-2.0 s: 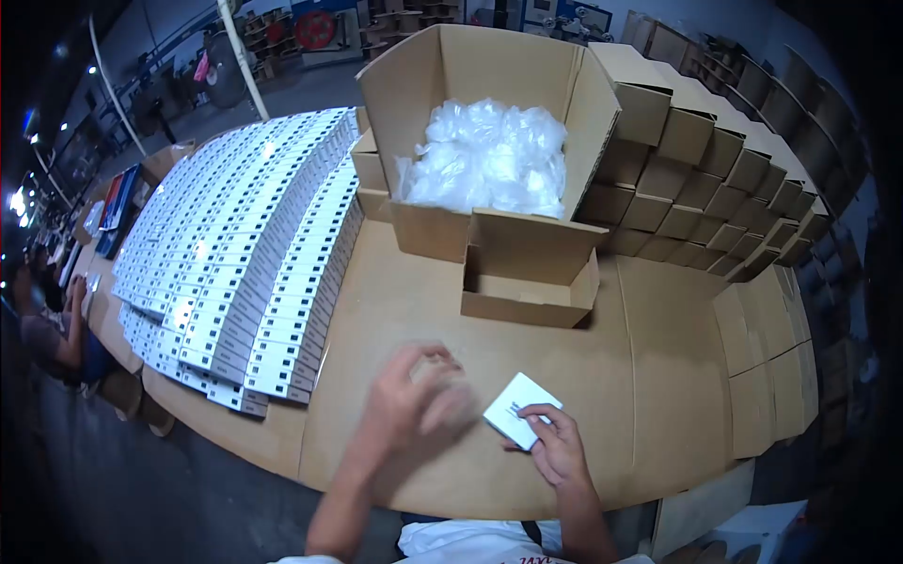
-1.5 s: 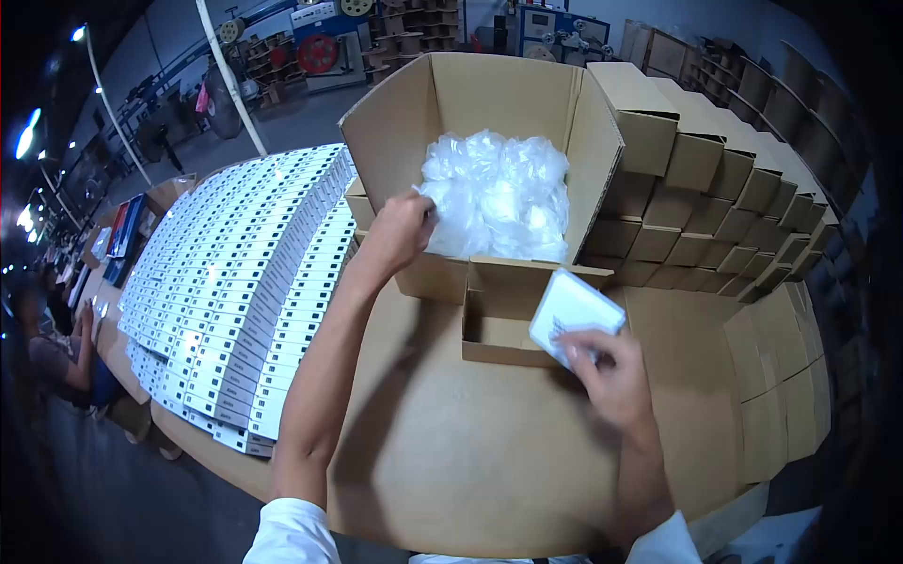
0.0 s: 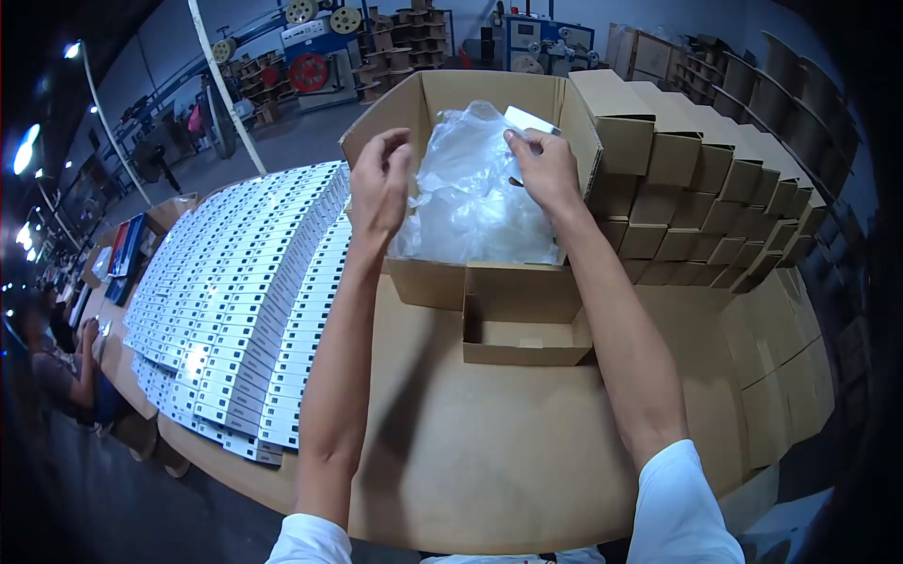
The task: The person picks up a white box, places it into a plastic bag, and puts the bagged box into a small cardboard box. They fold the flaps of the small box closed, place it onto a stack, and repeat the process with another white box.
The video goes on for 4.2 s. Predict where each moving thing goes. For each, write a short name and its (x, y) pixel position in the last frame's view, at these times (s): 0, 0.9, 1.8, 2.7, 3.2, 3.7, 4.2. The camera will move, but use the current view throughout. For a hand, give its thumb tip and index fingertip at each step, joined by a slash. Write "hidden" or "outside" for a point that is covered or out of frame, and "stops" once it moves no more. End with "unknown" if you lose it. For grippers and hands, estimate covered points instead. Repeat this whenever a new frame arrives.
small white box with logo: (531, 130) (583, 421) (574, 455) (583, 445) (619, 407) (562, 434) (579, 430)
clear plastic bag: (466, 152) (539, 414) (546, 463) (545, 434) (532, 464) (517, 469) (530, 465)
left hand: (400, 149)/(405, 133) (474, 384)/(465, 371) (553, 432)/(546, 422) (543, 462)/(521, 421) (539, 481)/(530, 456) (532, 476)/(524, 446) (531, 478)/(523, 449)
right hand: (506, 135)/(508, 151) (566, 437)/(563, 437) (563, 475)/(566, 473) (573, 455)/(562, 457) (627, 431)/(663, 388) (574, 447)/(605, 416) (590, 423)/(604, 405)

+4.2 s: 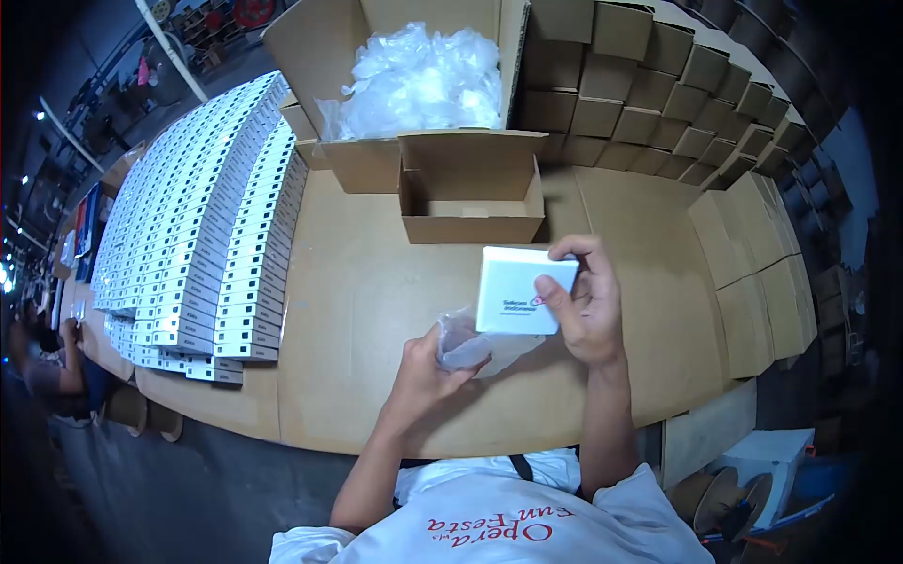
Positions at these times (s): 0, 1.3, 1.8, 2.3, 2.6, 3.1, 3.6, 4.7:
small white box with logo: (525, 290) (457, 299) (457, 306) (465, 324) (474, 322) (475, 333) (474, 331) (465, 309)
clear plastic bag: (483, 347) (466, 348) (456, 346) (465, 321) (474, 322) (475, 333) (474, 325) (465, 312)
left hand: (486, 362)/(472, 327) (427, 320)/(444, 312) (407, 319)/(429, 303) (416, 315)/(439, 287) (453, 332)/(443, 287) (448, 324)/(457, 325) (445, 311)/(457, 314) (452, 315)/(450, 290)
right hand: (536, 281)/(552, 261) (509, 323)/(509, 299) (496, 325)/(495, 313) (502, 337)/(516, 299) (485, 342)/(495, 312) (496, 337)/(494, 326) (490, 350)/(484, 321) (498, 315)/(494, 299)

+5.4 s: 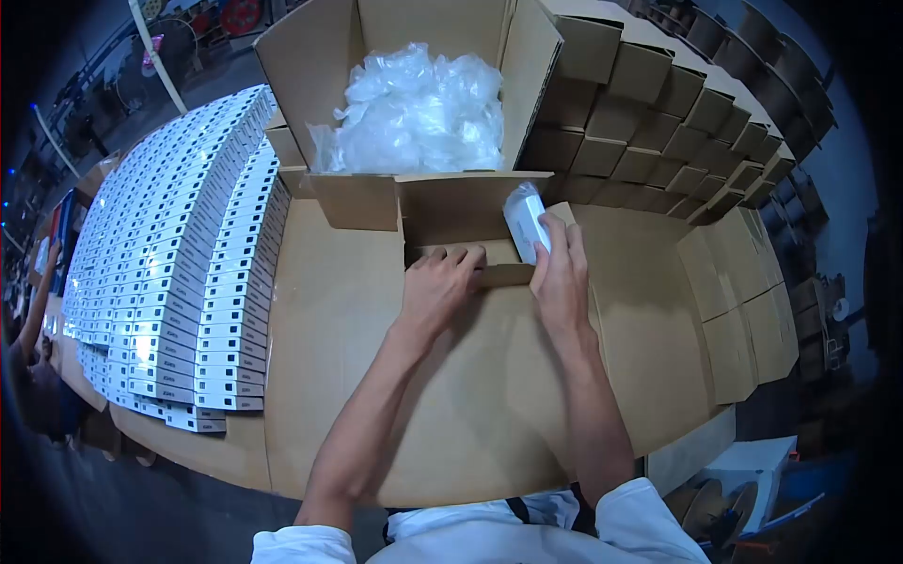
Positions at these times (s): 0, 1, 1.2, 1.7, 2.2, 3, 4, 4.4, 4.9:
clear plastic bag: (526, 220) (535, 232) stops
small white box with logo: hidden hidden (211, 411) (220, 432) (413, 403) (479, 63) (488, 26) (493, 29) (481, 33)
clear plastic bag: hidden hidden hidden hidden hidden (386, 59) (422, 58) (432, 55) (412, 20)
left hand: (478, 274)/(475, 260) (268, 426)/(242, 404) (246, 424)/(223, 407) (244, 450)/(226, 431) (424, 455)/(422, 438) (357, 44)/(343, 39) (364, 42)/(354, 44) (400, 44)/(390, 44) (387, 6)/(365, 14)
right hand: (545, 246)/(545, 219) (543, 239)/(552, 229) (532, 255)/(546, 232) (509, 341)/(532, 298) (431, 405)/(412, 395) (438, 93)/(453, 70) (463, 25)/(469, 32) (459, 20)/(466, 29) (438, 44)/(449, 53)

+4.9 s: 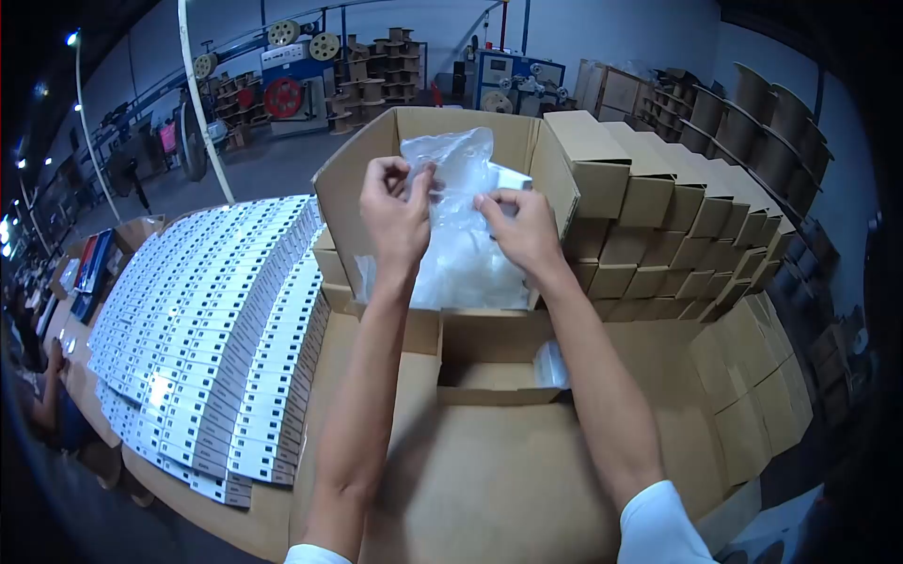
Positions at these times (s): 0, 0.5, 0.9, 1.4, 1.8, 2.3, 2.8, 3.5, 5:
small white box with logo: (509, 186) (543, 396) (556, 466) (548, 475) (533, 490) (552, 478) (544, 477) (545, 489) (475, 479)
clear plastic bag: (451, 176) (494, 405) (510, 480) (521, 496) (495, 502) (494, 483) (487, 491) (482, 514) (484, 514)
left hand: (432, 164)/(412, 169) (477, 428)/(470, 422) (428, 492)/(429, 477) (503, 492)/(509, 483) (482, 484)/(484, 478) (490, 500)/(477, 477) (488, 512)/(477, 488) (484, 522)/(482, 501) (455, 499)/(464, 486)
right hand: (474, 200)/(482, 204) (516, 431)/(517, 426) (543, 487)/(535, 488) (530, 498)/(527, 498) (516, 512)/(522, 507) (526, 502)/(533, 496) (520, 505)/(524, 496) (556, 498)/(588, 460) (520, 482)/(509, 440)

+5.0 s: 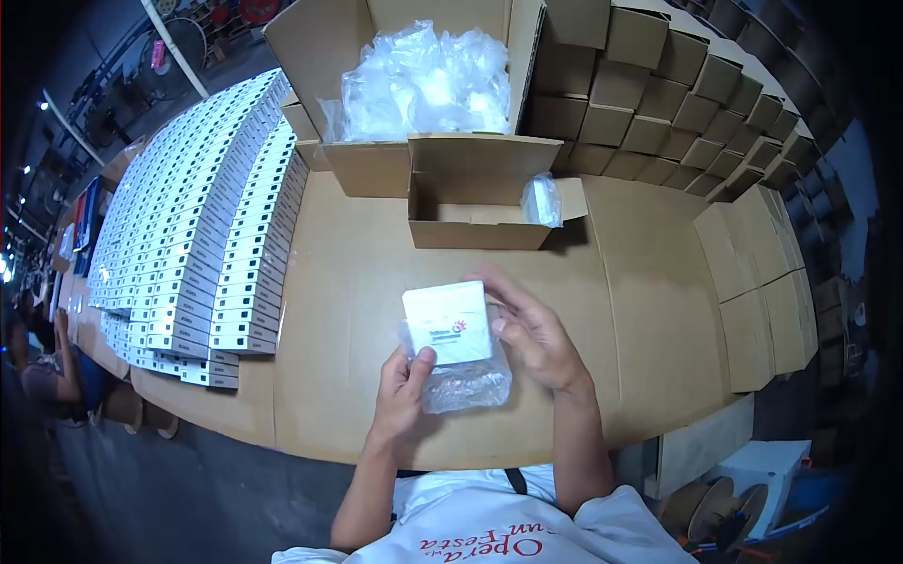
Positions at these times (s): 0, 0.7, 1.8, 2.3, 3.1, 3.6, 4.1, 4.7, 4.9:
small white box with logo: (447, 324) (462, 325) (464, 350) (458, 345) (464, 339) (462, 355) (538, 185) (525, 199) (533, 201)
clear plastic bag: (460, 369) (461, 357) (462, 344) (456, 338) (457, 340) (454, 357) (538, 177) (523, 197) (531, 199)
left hand: (426, 349)/(439, 336) (412, 331)/(428, 314) (439, 336)/(447, 334) (418, 325)/(437, 322) (406, 339)/(393, 316) (455, 368)/(437, 332) (305, 372)/(284, 342) (252, 372)/(232, 355) (244, 371)/(228, 354)
right hand: (493, 324)/(480, 271) (504, 331)/(504, 319) (499, 341)/(495, 337) (481, 359)/(469, 336) (488, 355)/(493, 333) (493, 360)/(495, 342) (558, 220)/(569, 212) (543, 203)/(552, 196) (549, 205)/(558, 199)

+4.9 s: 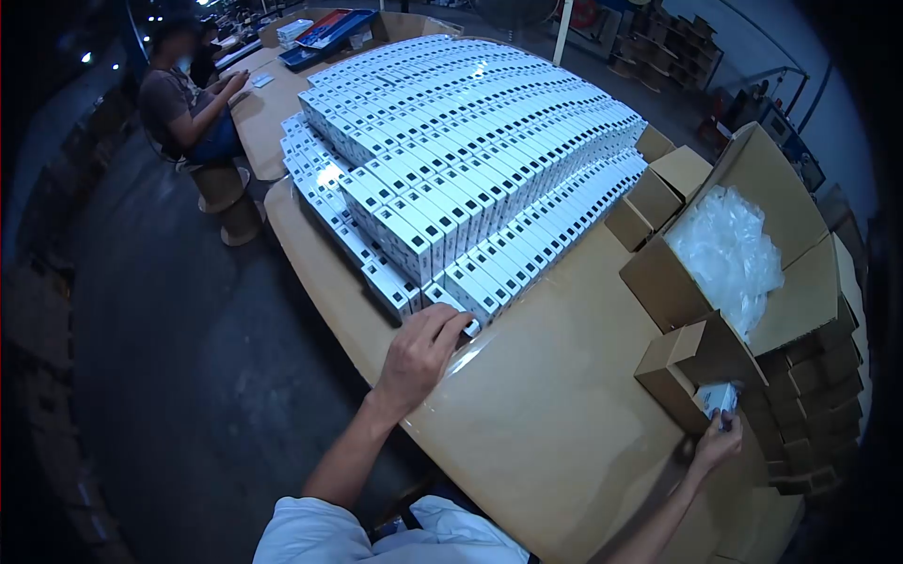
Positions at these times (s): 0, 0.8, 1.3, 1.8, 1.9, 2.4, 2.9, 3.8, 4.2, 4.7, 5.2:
small white box with logo: (450, 309) (603, 436) (720, 441) (825, 358) (790, 368) (674, 468) (662, 486) (672, 480) (667, 481) (658, 487) (656, 486)
clear plastic bag: hidden hidden hidden (796, 310) (789, 328) (663, 431) (645, 472) (643, 493) (642, 487) (633, 471) (633, 460)
left hand: (457, 340)/(467, 318) (563, 479)/(588, 466) (731, 276)/(752, 279) (805, 277)/(811, 271) (802, 294)/(806, 287) (659, 442)/(657, 437) (635, 466)/(633, 462) (651, 468)/(667, 464) (649, 473)/(656, 466) (654, 423)/(650, 400) (627, 481)/(638, 435)
right hand: (719, 412)/(726, 413) (622, 474)/(618, 441) (706, 453)/(708, 440) (796, 353)/(816, 340) (777, 361)/(771, 359) (663, 468)/(653, 460) (655, 488)/(633, 486) (658, 487)/(650, 483) (646, 487)/(645, 483) (631, 494)/(632, 493) (634, 494)/(634, 486)

